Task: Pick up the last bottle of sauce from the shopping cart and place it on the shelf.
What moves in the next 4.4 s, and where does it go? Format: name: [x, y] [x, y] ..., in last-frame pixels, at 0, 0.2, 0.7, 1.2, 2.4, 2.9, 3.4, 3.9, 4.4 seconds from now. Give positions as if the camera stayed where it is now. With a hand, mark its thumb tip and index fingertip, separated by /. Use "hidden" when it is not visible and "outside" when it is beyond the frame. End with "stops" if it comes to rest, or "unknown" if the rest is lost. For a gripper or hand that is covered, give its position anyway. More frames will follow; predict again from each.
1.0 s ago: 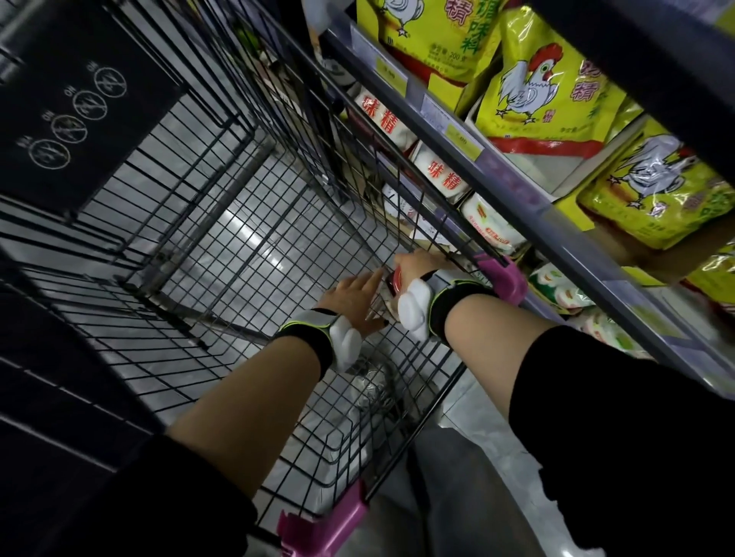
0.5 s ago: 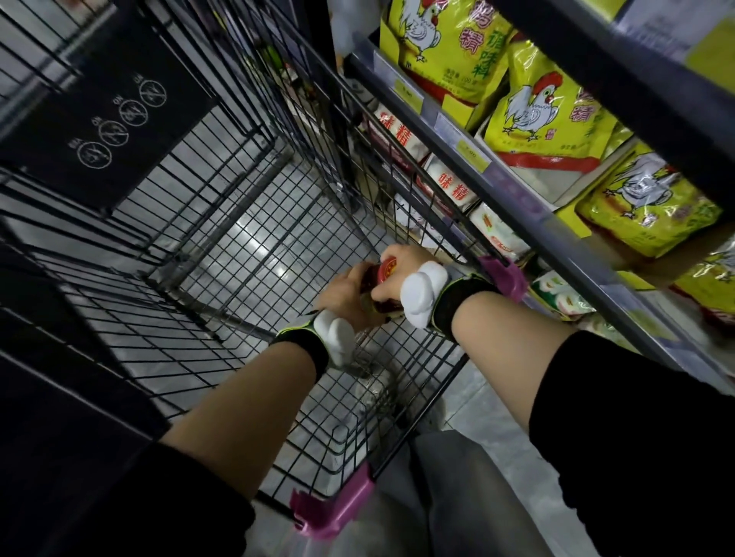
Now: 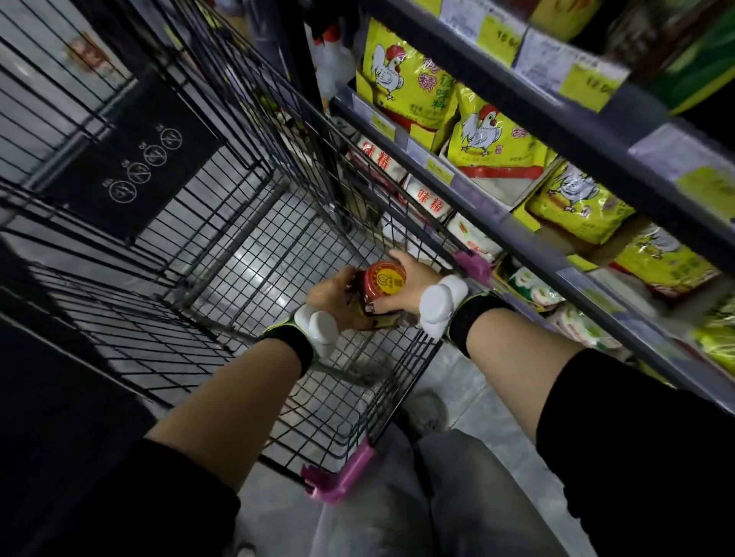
red-lidded sauce jar with yellow label: [382, 292] [389, 282] [422, 261] [495, 224] hidden hidden hidden hidden hidden
left hand: [382, 321]/[365, 274] [383, 313]/[367, 265] [401, 300]/[398, 235] [450, 275]/[466, 183] unknown
right hand: [369, 308]/[388, 249] [374, 320]/[395, 254] [414, 310]/[425, 245] [471, 295]/[503, 186] unknown

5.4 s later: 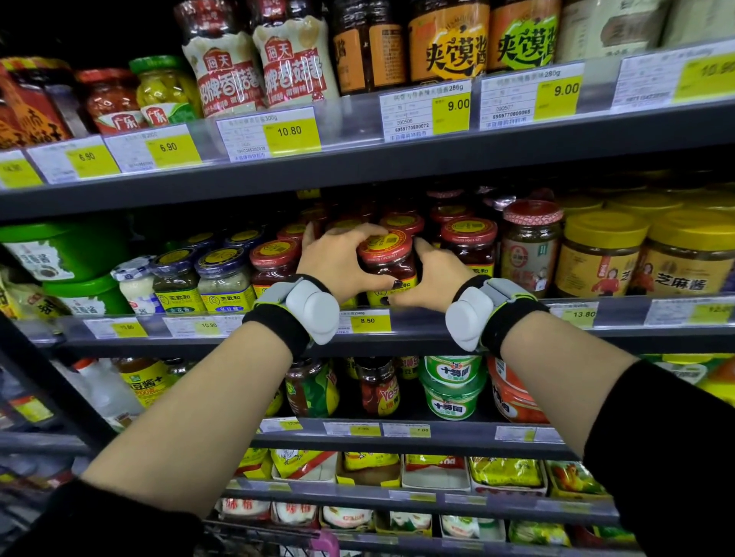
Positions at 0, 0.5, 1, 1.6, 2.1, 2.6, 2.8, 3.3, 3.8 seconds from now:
left hand: [396, 275]/[386, 227] [395, 280]/[389, 232] [376, 283]/[381, 238] [382, 277]/[390, 231] [387, 276]/[392, 231] [388, 275]/[394, 226] [386, 272]/[389, 225] [390, 284]/[382, 229] [386, 315]/[372, 267]
right hand: [387, 298]/[399, 249] [383, 300]/[399, 244] [383, 296]/[399, 220] [391, 292]/[399, 217] [392, 286]/[397, 232] [392, 282]/[399, 228] [392, 283]/[401, 231] [403, 295]/[412, 233] [402, 321]/[408, 259]

